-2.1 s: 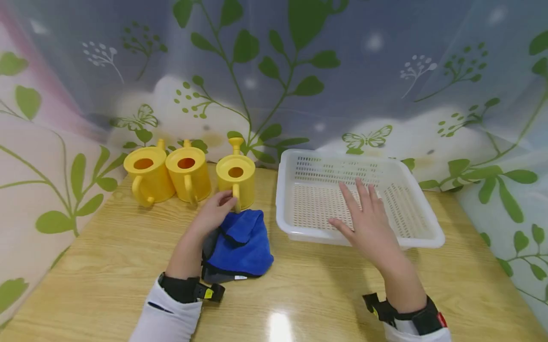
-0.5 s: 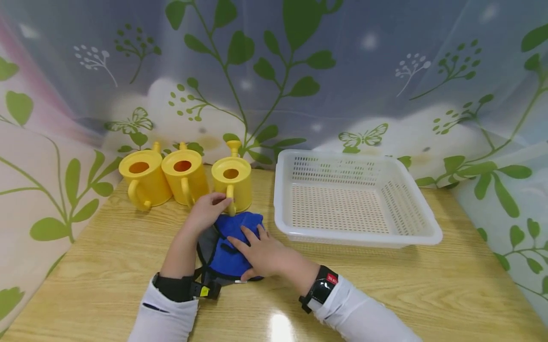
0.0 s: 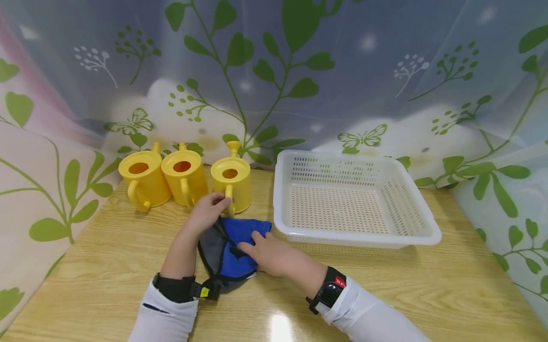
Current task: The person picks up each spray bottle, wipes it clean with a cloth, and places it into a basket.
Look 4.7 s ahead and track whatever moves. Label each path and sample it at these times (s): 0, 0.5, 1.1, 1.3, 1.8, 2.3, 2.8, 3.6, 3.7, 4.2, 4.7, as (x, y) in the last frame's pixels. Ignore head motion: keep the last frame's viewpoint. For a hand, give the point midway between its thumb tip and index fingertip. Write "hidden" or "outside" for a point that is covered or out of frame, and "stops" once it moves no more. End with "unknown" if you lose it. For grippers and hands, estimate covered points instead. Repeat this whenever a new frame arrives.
yellow plastic watering can: (231, 183) (229, 184) (229, 181) (227, 176) (235, 166) (274, 164) (303, 175) (310, 184) (309, 184) (305, 185) (296, 179)
blue and gray cloth: (233, 250) (237, 254) (257, 247) (281, 227) (334, 195) (362, 192) (349, 198) (334, 202) (332, 202) (326, 204) (318, 223)
left hand: (233, 197) (231, 196) (224, 186) (222, 180) (224, 171) (259, 167) (282, 175) (295, 184) (294, 184) (293, 184) (278, 178)
right hand: (249, 251) (259, 255) (279, 229) (307, 214) (358, 188) (374, 182) (358, 184) (331, 185) (327, 184) (316, 184) (300, 209)

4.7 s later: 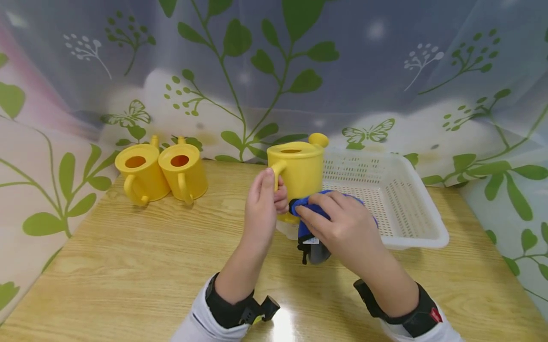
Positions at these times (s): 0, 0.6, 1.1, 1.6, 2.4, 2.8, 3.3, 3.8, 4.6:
yellow plastic watering can: (296, 178) (300, 182) (301, 185) (299, 184) (304, 184) (304, 187) (304, 188) (301, 182) (307, 187)
blue and gray cloth: (319, 225) (319, 213) (322, 202) (319, 217) (320, 225) (323, 210) (322, 215) (323, 232) (334, 205)
left hand: (277, 177) (282, 179) (285, 181) (283, 179) (284, 181) (288, 184) (286, 183) (277, 178) (287, 181)
right hand: (299, 210) (305, 193) (311, 176) (302, 196) (305, 207) (311, 185) (308, 192) (307, 220) (319, 181)

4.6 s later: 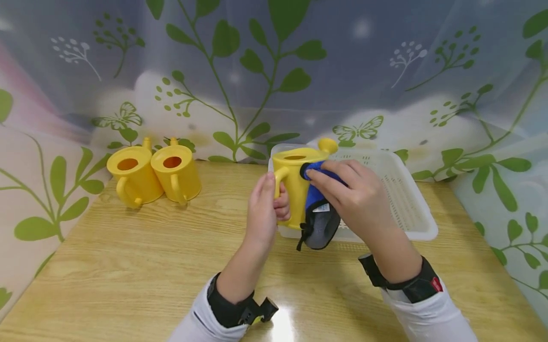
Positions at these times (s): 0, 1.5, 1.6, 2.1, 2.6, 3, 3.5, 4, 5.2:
blue and gray cloth: (323, 201) (321, 201) (322, 196) (325, 193) (317, 217) (318, 228) (321, 202) (323, 195) (322, 211)
left hand: (278, 179) (264, 175) (266, 175) (268, 176) (260, 173) (258, 172) (264, 175) (263, 174) (259, 173)
right hand: (308, 178) (306, 181) (309, 173) (310, 166) (301, 198) (305, 215) (306, 180) (306, 170) (308, 192)

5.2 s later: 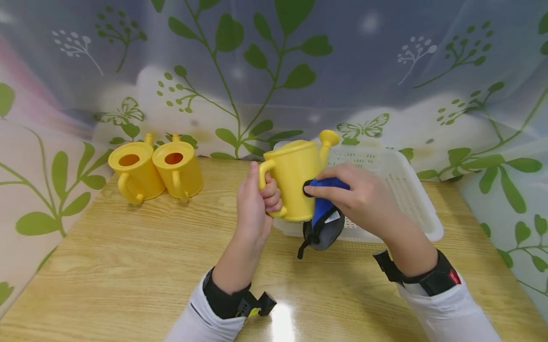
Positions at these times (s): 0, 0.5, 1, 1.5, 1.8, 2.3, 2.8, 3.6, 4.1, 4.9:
yellow plastic watering can: (295, 179) (301, 184) (297, 180) (293, 177) (296, 179) (304, 184) (303, 184) (299, 180) (306, 184) (301, 181)
blue and gray cloth: (326, 211) (336, 187) (334, 200) (332, 219) (332, 212) (339, 189) (340, 196) (338, 224) (344, 201) (341, 208)
right hand: (311, 191) (322, 159) (319, 181) (326, 202) (326, 194) (326, 163) (329, 172) (334, 207) (333, 174) (331, 181)

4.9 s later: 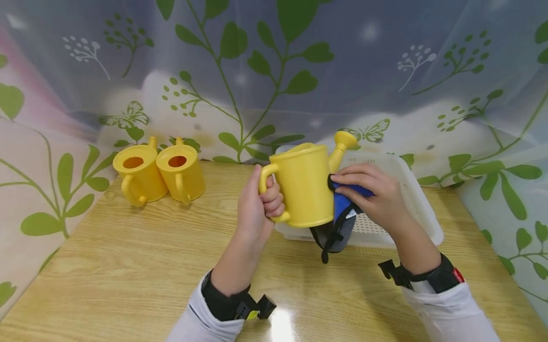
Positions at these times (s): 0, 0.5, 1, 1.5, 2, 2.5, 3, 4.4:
yellow plastic watering can: (303, 184) (299, 181) (309, 188) (313, 191) (303, 182) (300, 179) (306, 184) (315, 189)
blue and gray cloth: (342, 211) (338, 228) (346, 207) (353, 194) (344, 208) (340, 223) (347, 207) (355, 203)
left hand: (265, 175) (258, 172) (269, 177) (275, 180) (262, 174) (255, 172) (264, 175) (277, 181)
right hand: (332, 184) (335, 208) (337, 181) (342, 158) (334, 181) (337, 198) (336, 181) (343, 172)

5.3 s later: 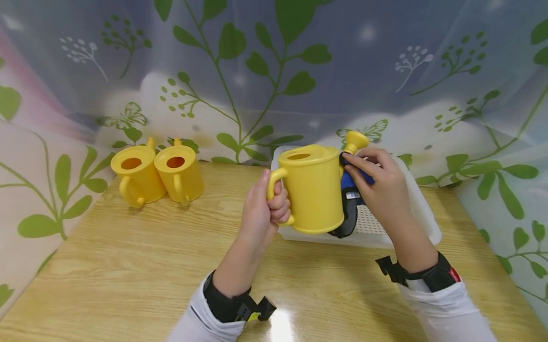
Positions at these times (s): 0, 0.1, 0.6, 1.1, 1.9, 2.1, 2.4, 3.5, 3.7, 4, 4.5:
yellow plastic watering can: (313, 188) (311, 187) (302, 180) (299, 178) (286, 173) (285, 172) (285, 173) (275, 171) (274, 171) stops
blue and gray cloth: (351, 193) (349, 197) (345, 217) (347, 223) (371, 208) stops
left hand: (272, 181) (270, 181) (258, 178) (256, 177) (262, 178) (265, 178) (268, 181) (278, 193) (278, 193) (282, 189) (277, 180)
right hand: (342, 164) (338, 168) (336, 191) (347, 203) (379, 179) stops

